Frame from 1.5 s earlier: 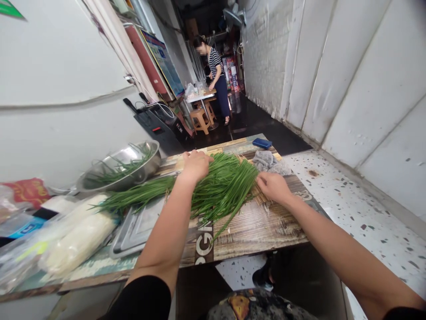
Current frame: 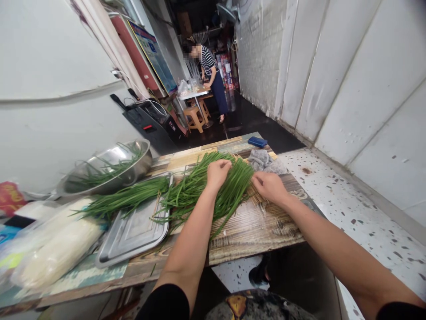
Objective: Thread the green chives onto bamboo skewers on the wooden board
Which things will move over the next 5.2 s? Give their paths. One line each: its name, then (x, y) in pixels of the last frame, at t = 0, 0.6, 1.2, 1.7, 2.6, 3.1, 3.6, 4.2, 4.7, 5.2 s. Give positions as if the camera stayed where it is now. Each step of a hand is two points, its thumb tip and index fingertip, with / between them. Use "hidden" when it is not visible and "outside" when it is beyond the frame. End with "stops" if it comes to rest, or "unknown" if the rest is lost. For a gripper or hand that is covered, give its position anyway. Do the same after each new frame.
bamboo skewer threaded with green chives: (237, 184) (237, 183) (237, 183) (238, 183) (235, 184) (234, 175) (237, 178) (241, 189) stops
left hand: (230, 163)/(232, 163) (231, 162)/(233, 162) (231, 162)/(233, 160) (232, 162)/(234, 160) (234, 161)/(235, 160) (238, 171)/(237, 158) unknown
right hand: (254, 178)/(254, 183) (254, 178)/(254, 183) (254, 178)/(255, 184) (254, 179)/(255, 184) (252, 177)/(248, 177) (256, 167)/(250, 168) (259, 175)/(255, 177) (261, 182)/(262, 187) (263, 185)/(265, 192) (262, 186)/(264, 191)

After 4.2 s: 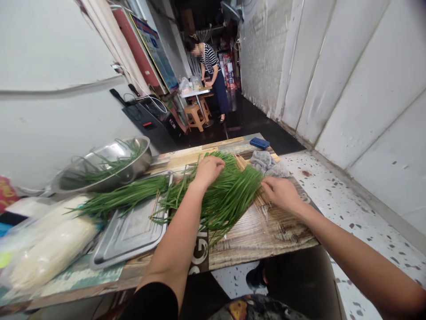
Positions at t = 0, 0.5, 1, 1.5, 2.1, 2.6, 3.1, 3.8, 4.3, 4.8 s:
left hand: (222, 167)/(226, 168) (233, 178)/(233, 179) (232, 173)/(232, 176) (234, 167)/(238, 167) (235, 167)/(239, 166) (236, 167)/(239, 165) (237, 170)/(242, 168) (236, 174)/(237, 177) (238, 168)/(239, 167) (238, 167)/(240, 167)

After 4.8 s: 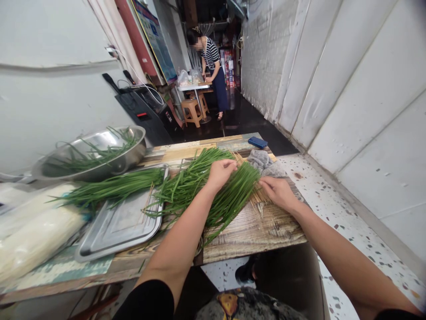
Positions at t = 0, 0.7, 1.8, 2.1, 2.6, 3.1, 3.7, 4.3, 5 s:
right hand: (261, 183)/(259, 188) (261, 183)/(258, 188) (261, 183)/(258, 189) (261, 183)/(259, 189) (260, 184)/(259, 189) (261, 183)/(258, 188) (265, 187)/(266, 192) (265, 186)/(266, 192) (261, 182)/(258, 185)

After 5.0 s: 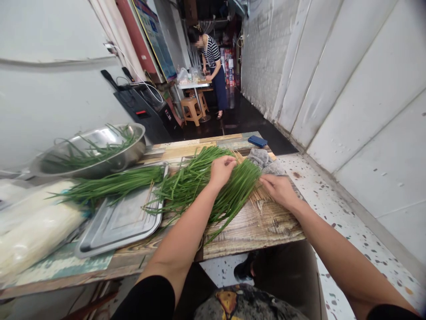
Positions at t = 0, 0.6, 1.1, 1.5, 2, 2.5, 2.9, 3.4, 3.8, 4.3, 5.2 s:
left hand: (235, 163)/(237, 161) (238, 162)/(238, 160) (241, 165)/(244, 164) (234, 166)/(236, 167) (235, 166)/(237, 170) (234, 162)/(237, 161) (233, 162)/(236, 160) (238, 162)/(240, 165) (238, 161)/(241, 158) stops

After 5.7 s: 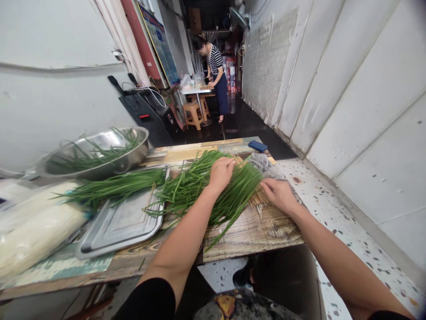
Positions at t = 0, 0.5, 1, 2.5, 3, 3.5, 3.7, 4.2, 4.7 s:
left hand: (235, 162)/(238, 164) (241, 168)/(242, 168) (239, 165)/(239, 163) (239, 166)/(240, 163) (239, 166)/(240, 163) (240, 166)/(241, 163) (240, 166)/(240, 162) (242, 168)/(242, 164) (238, 166)/(238, 165)

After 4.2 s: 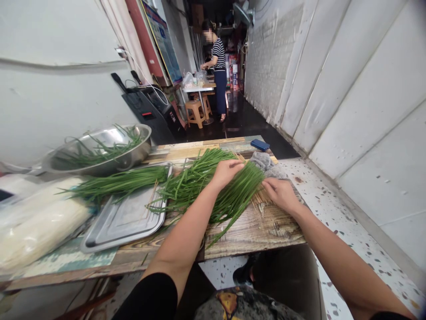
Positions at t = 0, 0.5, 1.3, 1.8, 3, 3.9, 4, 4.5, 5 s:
bamboo skewer threaded with green chives: (246, 185) (246, 185) (246, 185) (246, 185) (246, 185) (235, 170) (231, 166) (212, 154) (212, 171)
left hand: (244, 166)/(245, 163) (241, 164)/(241, 164) (243, 164)/(243, 164) (243, 164)/(244, 163) (245, 165)/(247, 166) (245, 159)/(246, 155) (240, 155)/(242, 150) (227, 151)/(229, 135) (224, 157)/(230, 156)
right hand: (264, 183)/(261, 187) (264, 183)/(261, 187) (263, 184)/(260, 188) (263, 184)/(260, 188) (263, 184)/(261, 188) (258, 159)/(256, 156) (255, 155)/(251, 154) (235, 141)/(235, 149) (243, 151)/(249, 160)

